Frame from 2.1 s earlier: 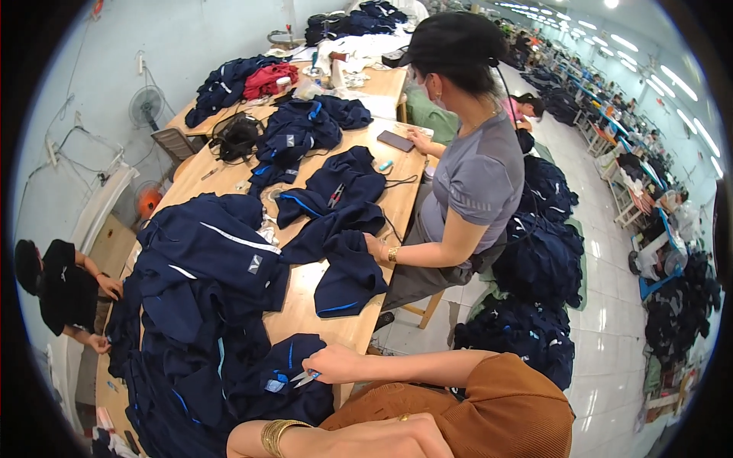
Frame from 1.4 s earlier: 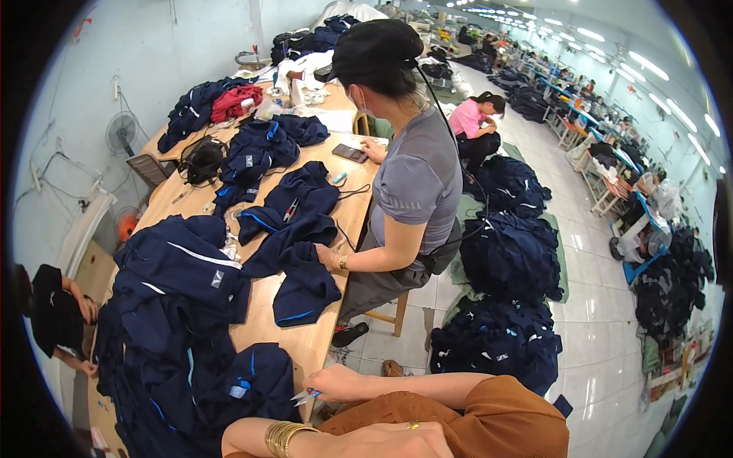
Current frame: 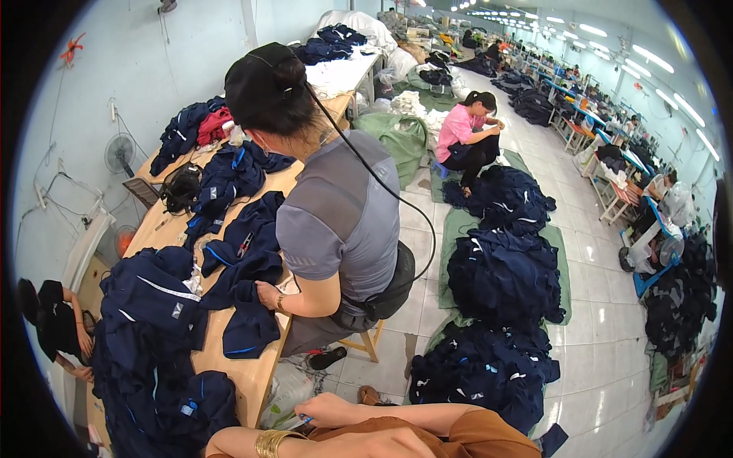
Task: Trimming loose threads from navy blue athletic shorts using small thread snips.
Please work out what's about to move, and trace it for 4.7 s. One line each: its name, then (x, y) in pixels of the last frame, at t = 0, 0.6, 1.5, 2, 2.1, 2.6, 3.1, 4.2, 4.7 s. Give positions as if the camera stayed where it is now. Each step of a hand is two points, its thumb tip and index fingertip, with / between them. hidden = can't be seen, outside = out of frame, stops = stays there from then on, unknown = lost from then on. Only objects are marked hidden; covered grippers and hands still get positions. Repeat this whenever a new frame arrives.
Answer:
blue-handled thread snips: (302, 420) (310, 414) (271, 427) (222, 431) (219, 430) (202, 389) (207, 401) (140, 341) (139, 350)
navy athletic shorts with blue trim: (206, 406) (206, 406) (206, 406) (206, 406) (206, 406) (206, 406) (211, 418) (158, 403) (159, 405)
left hand: outside outside/(410, 455) outside unknown
right hand: (312, 419)/(304, 413) (319, 414)/(309, 408) (277, 423)/(272, 419) (223, 429)/(221, 426) (219, 429)/(217, 425) (202, 401)/(208, 392) (205, 411)/(207, 404) (143, 361)/(145, 358) (141, 367)/(144, 366)

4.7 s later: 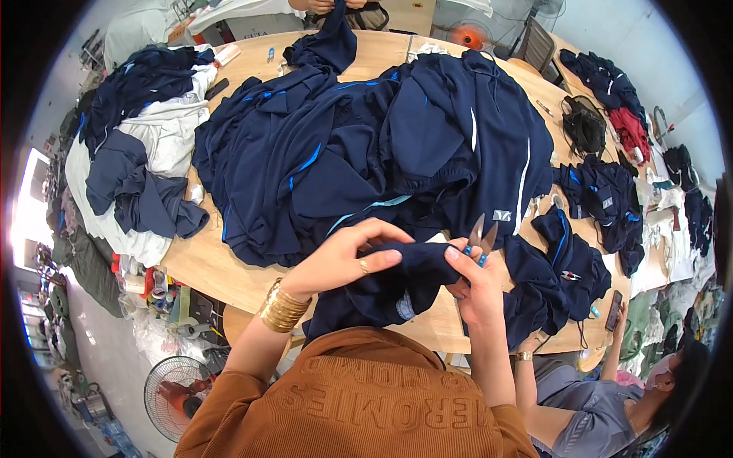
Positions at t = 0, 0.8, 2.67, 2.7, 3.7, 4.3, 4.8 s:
blue-handled thread snips: (479, 244) (513, 231) (529, 258) (528, 260) (516, 248) (441, 296) (441, 270)
navy athletic shorts with blue trim: (384, 284) (391, 255) (408, 262) (408, 263) (410, 263) (383, 275) (377, 272)
left hand: (403, 254)/(404, 254) (296, 175)/(320, 173) (366, 189)/(375, 193) (369, 190)/(378, 195) (394, 233)/(398, 222) (382, 223)/(392, 222) (379, 220)/(390, 221)
right hand: (448, 250)/(448, 249) (492, 242)/(493, 233) (504, 252)/(510, 254) (506, 248)/(512, 249) (492, 236)/(492, 253) (422, 286)/(427, 277) (413, 269)/(421, 265)

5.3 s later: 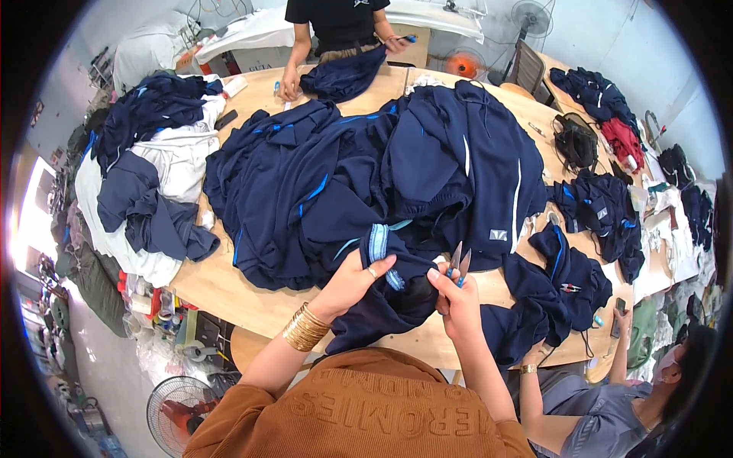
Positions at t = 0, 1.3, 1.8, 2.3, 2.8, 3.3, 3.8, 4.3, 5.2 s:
blue-handled thread snips: (457, 268) (430, 289) (448, 300) (475, 302) (501, 305) (422, 321) (482, 290) (484, 262) (439, 294)
navy athletic shorts with blue trim: (389, 292) (387, 292) (403, 319) (416, 321) (423, 321) (412, 304) (447, 306) (420, 291) (414, 310)
left hand: (394, 258)/(399, 254) (384, 273)/(387, 254) (382, 293)/(388, 283) (378, 272)/(382, 273) (373, 327)/(383, 297) (385, 270)/(403, 280) (422, 328)/(425, 269) (391, 263)/(402, 257) (415, 292)/(419, 289)
right hand: (431, 272)/(439, 275) (410, 287)/(416, 274) (432, 309)/(436, 305) (462, 301)/(471, 283) (487, 298)/(485, 294) (408, 325)/(417, 299) (460, 289)/(459, 290) (470, 263)/(465, 265) (422, 300)/(435, 286)

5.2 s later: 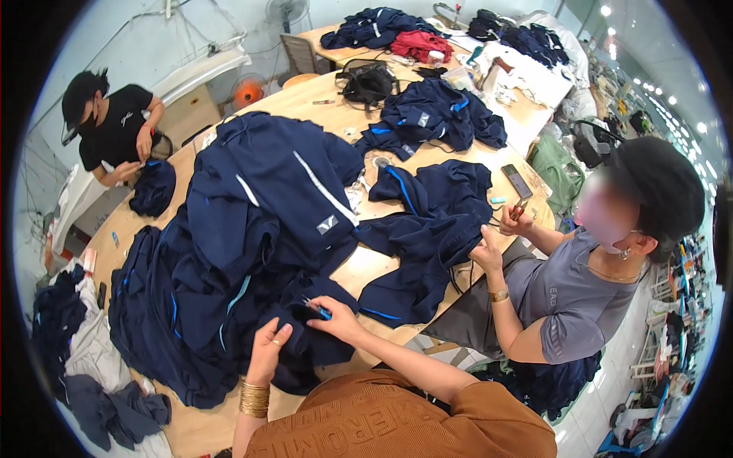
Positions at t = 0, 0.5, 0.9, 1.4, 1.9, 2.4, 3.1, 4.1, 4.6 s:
blue-handled thread snips: (320, 309) (351, 236) (349, 245) (295, 307) (299, 357) (297, 360) (277, 360) (275, 354) (283, 349)
navy athletic shorts with blue trim: (307, 338) (266, 343) (260, 349) (283, 363) (256, 362) (255, 361) (299, 334) (310, 333) (307, 335)
left hand: (289, 327)/(294, 321) (186, 339)/(189, 350) (186, 351)/(190, 357) (271, 356)/(278, 358) (248, 347)/(254, 353) (254, 351)/(255, 354) (246, 344)/(243, 362) (251, 342)/(256, 348) (253, 346)/(257, 349)
right hand: (310, 324)/(311, 305) (333, 268)/(334, 249) (333, 278)/(332, 264) (280, 325)/(278, 314) (292, 369)/(294, 375) (291, 368)/(299, 377) (279, 371)/(287, 381) (278, 347)/(272, 340) (281, 350)/(272, 338)

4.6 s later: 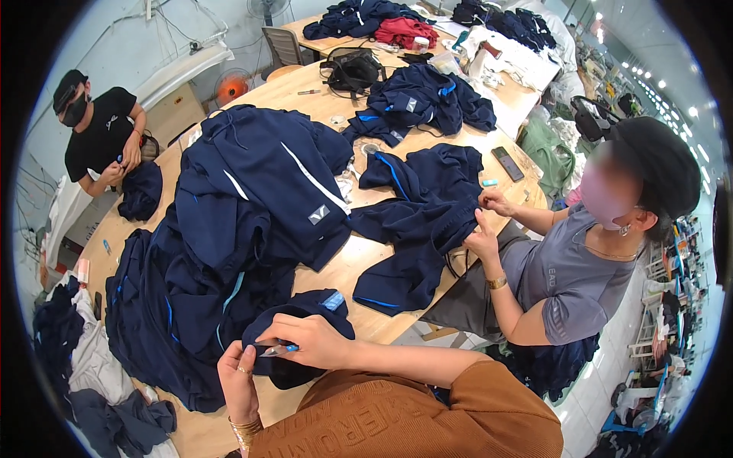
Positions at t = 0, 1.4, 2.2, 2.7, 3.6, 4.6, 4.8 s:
blue-handled thread snips: (279, 349) (285, 353) (284, 316) (305, 325) (299, 328) (310, 295) (308, 320)
navy athletic shorts with blue trim: (304, 332) (304, 334) (286, 353) (267, 357) (265, 360) (270, 370) (271, 371)
left hand: (250, 349)/(254, 351) (258, 346)/(257, 354) (240, 346)/(244, 347) (249, 341)/(258, 346) (254, 343)/(267, 347) (254, 375)/(260, 359) (251, 366)/(263, 357)
right hand: (278, 350)/(267, 339) (284, 349)/(279, 340) (284, 325)/(284, 310) (302, 340)/(300, 319) (298, 343)/(291, 320) (294, 324)/(302, 321) (290, 341)/(292, 328)

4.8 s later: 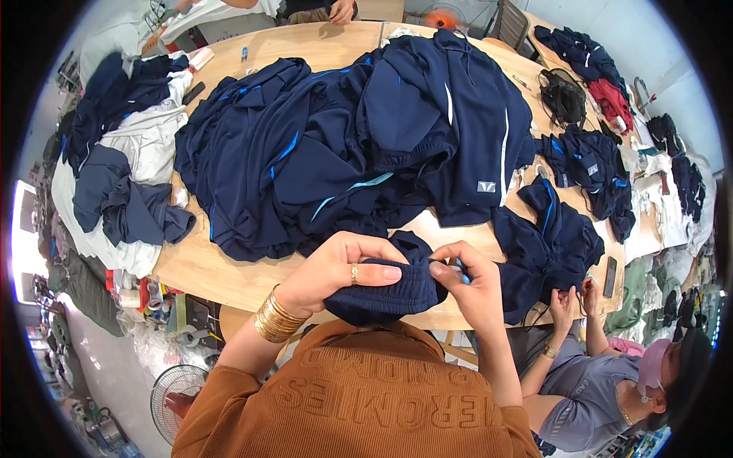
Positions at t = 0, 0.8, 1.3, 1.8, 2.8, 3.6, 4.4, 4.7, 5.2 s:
blue-handled thread snips: (460, 269) (448, 282) (457, 280) (448, 281) (466, 280) (551, 245) (554, 235) (553, 246) (505, 258)
navy athletic shorts with blue trim: (392, 286) (391, 285) (392, 284) (391, 285) (397, 282) (410, 268) (415, 267) (402, 266) (413, 288)
left hand: (396, 273)/(407, 271) (402, 267)/(411, 266) (402, 268)/(411, 267) (403, 273)/(412, 270) (405, 268)/(413, 269) (346, 262)/(344, 258) (324, 248)/(342, 240) (286, 237)/(303, 233) (417, 276)/(425, 261)
right hand: (428, 273)/(436, 263) (432, 288)/(455, 273) (443, 282)/(462, 273) (435, 286)/(456, 273) (437, 283)/(455, 262) (520, 243)/(525, 244) (525, 237)/(522, 233) (523, 248)/(521, 248) (465, 262)/(464, 267)

